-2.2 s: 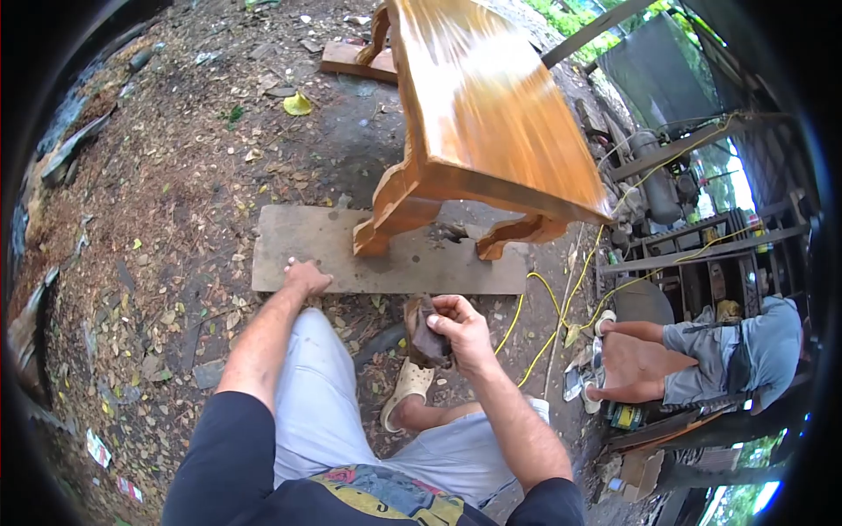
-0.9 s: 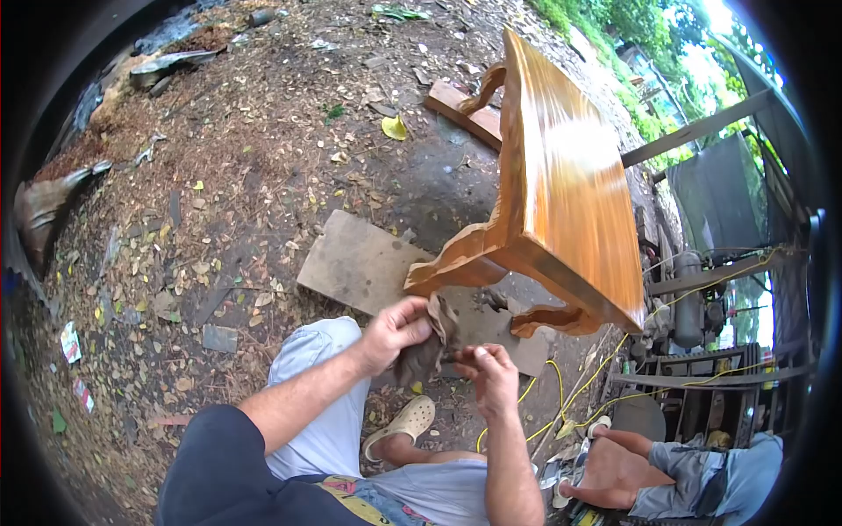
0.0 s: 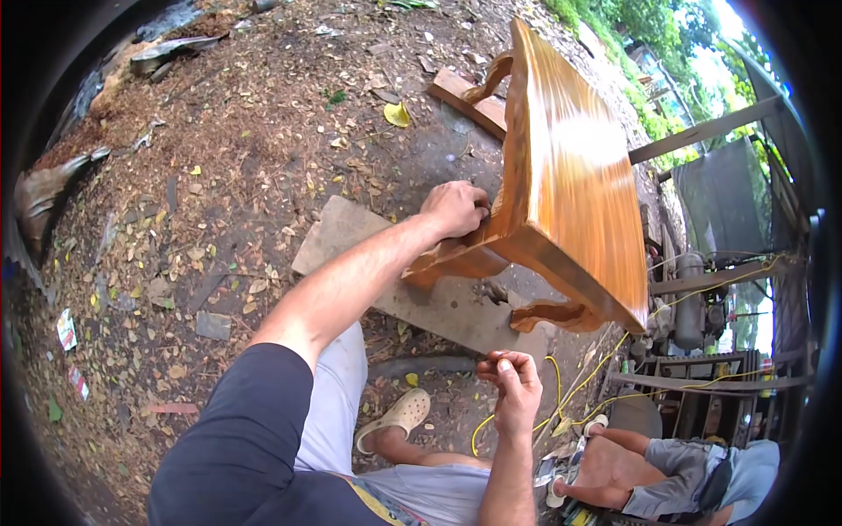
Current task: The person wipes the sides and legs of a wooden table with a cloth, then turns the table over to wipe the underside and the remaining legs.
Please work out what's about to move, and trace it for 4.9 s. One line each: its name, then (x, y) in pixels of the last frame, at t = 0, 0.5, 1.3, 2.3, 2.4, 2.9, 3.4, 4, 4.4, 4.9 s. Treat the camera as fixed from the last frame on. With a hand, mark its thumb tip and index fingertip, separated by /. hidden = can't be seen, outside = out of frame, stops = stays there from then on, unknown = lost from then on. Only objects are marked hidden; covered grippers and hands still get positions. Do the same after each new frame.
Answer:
brown wiping cloth: (479, 210) (475, 215) (465, 239) (457, 222) (449, 230) (442, 248) (461, 238) (462, 235) (469, 227) (440, 211)
left hand: (483, 212)/(483, 206) (479, 217)/(477, 211) (475, 232)/(468, 225) (463, 217)/(459, 213) (458, 222)/(455, 219) (454, 241)/(454, 236) (469, 233)/(468, 228) (472, 232)/(472, 226) (479, 222)/(477, 217) (455, 206)/(449, 197)
right hand: (504, 363)/(502, 357) (506, 370)/(504, 362) (500, 366)/(498, 362) (496, 371)/(495, 367) (496, 371)/(496, 366) (496, 371)/(496, 368) (495, 368)/(494, 365) (497, 374)/(497, 370) (501, 377)/(501, 372) (505, 378)/(505, 375)

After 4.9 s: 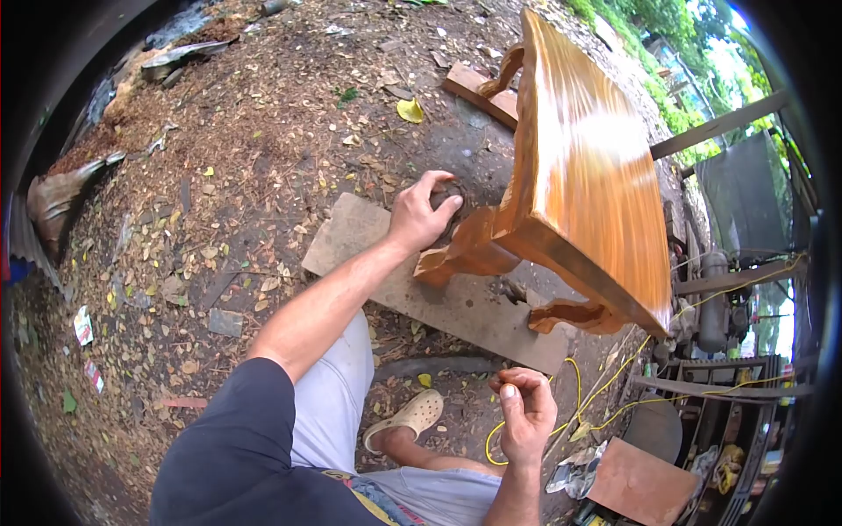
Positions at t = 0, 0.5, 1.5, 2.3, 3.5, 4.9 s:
brown wiping cloth: (443, 205) (478, 224) (470, 232) (442, 247) (435, 260) (431, 267)
left hand: (458, 199)/(453, 190) (484, 220)/(483, 208) (472, 222)/(475, 217) (447, 229)/(445, 228) (442, 247)/(440, 244) (434, 261)/(433, 256)
right hand: (508, 386)/(509, 382) (499, 386)/(501, 381) (488, 383)/(491, 379) (486, 373)/(488, 372) (484, 380)/(488, 377) (488, 381)/(490, 378)

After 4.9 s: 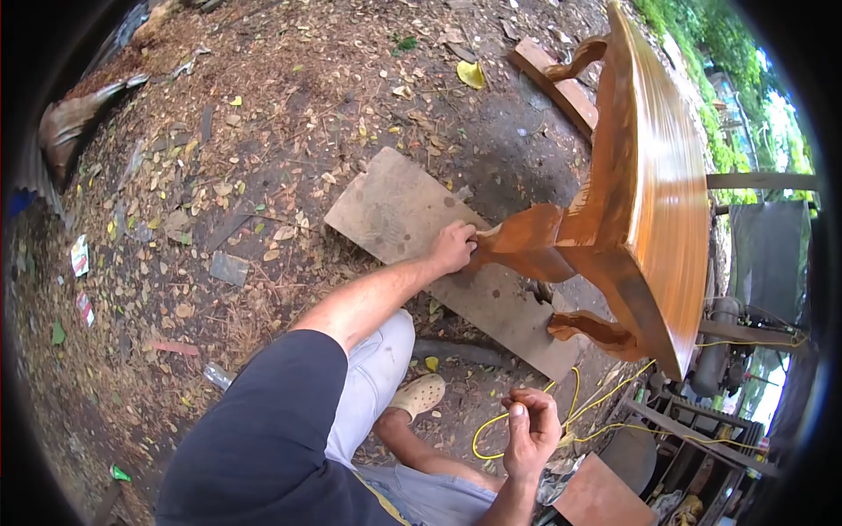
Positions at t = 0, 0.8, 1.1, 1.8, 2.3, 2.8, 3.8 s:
brown wiping cloth: (470, 250) (447, 253) (458, 254) (450, 247) (454, 244) (470, 230) (484, 231)
left hand: (474, 245)/(473, 239) (448, 245)/(445, 243) (460, 246)/(456, 242) (454, 234)/(450, 231) (459, 231)/(452, 228) (468, 229)/(466, 225) (506, 213)/(505, 208)

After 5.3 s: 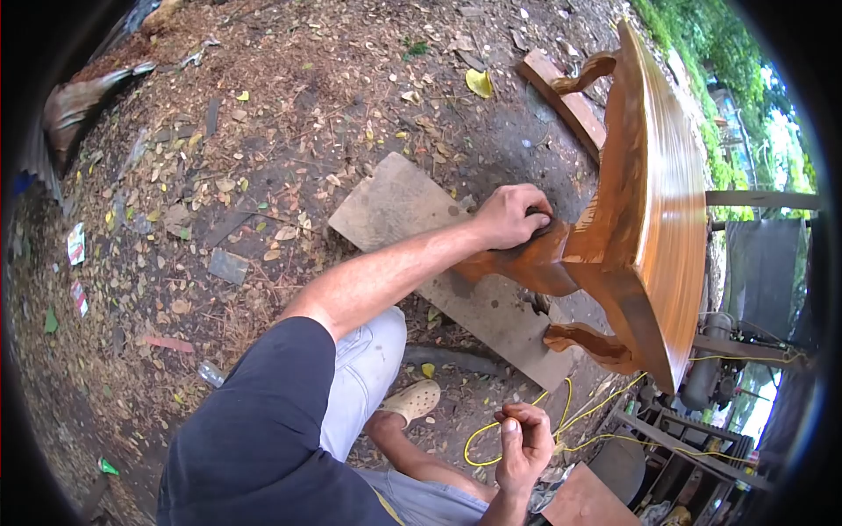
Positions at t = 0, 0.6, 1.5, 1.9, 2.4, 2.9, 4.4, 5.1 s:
brown wiping cloth: (537, 221) (498, 243) (477, 237) (454, 258) (431, 280) (460, 303) (458, 323) (448, 349)
left hand: (546, 219)/(545, 212) (508, 229)/(507, 224) (467, 238)/(469, 232) (455, 243)/(452, 238) (450, 265)/(445, 263) (473, 277)/(465, 271) (470, 296)/(464, 292) (378, 222)/(369, 205)
right hand: (511, 420)/(513, 416) (508, 412)/(509, 408) (504, 410)/(503, 406) (502, 417)/(503, 413) (504, 412)/(505, 406) (466, 309)/(479, 306) (468, 330)/(472, 316) (465, 346)/(461, 344)

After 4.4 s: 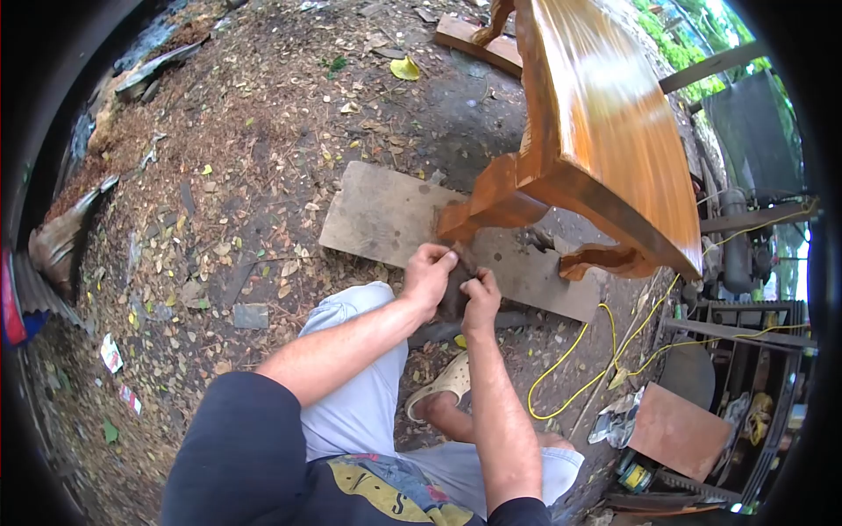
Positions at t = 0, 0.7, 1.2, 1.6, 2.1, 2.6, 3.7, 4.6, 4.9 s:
brown wiping cloth: (455, 283) (465, 312) (439, 301) (427, 262) (434, 252) (429, 256) (499, 277) (461, 292) (431, 278)
left hand: (455, 254)/(450, 253) (356, 225)/(344, 214) (357, 263)/(347, 235) (367, 265)/(348, 239) (368, 263)/(349, 237) (369, 265)/(350, 234) (340, 225)/(309, 211) (467, 252)/(470, 249) (436, 233)/(434, 238)
right hand: (467, 285)/(467, 272) (479, 304)/(475, 304) (447, 288)/(444, 288) (436, 250)/(432, 255) (446, 234)/(446, 244) (442, 239)/(443, 245) (519, 269)/(509, 267) (481, 266)/(479, 256) (454, 247)/(446, 234)

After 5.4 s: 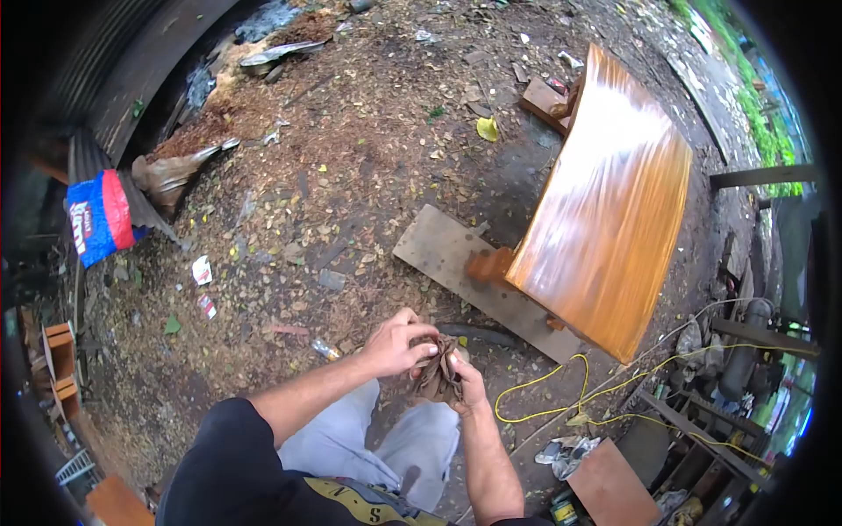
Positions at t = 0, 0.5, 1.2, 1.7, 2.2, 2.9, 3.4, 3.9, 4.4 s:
brown wiping cloth: (437, 370) (493, 359) (508, 53) (566, 89) (561, 68) (452, 53) (441, 142) (490, 213) (508, 251)
left hand: (431, 351)/(430, 325) (246, 353)/(236, 350) outside outside (549, 22)/(540, 28) (525, 24)/(525, 33) (485, 81)/(492, 88) (499, 85)/(507, 92) (504, 82)/(510, 88)
right hand: (451, 359)/(432, 341) (502, 344)/(491, 328) (529, 44)/(511, 44) (581, 92)/(576, 90) (579, 84)/(578, 82) (457, 63)/(457, 74) (440, 151)/(442, 156) (485, 219)/(480, 227) (506, 263)/(498, 272)

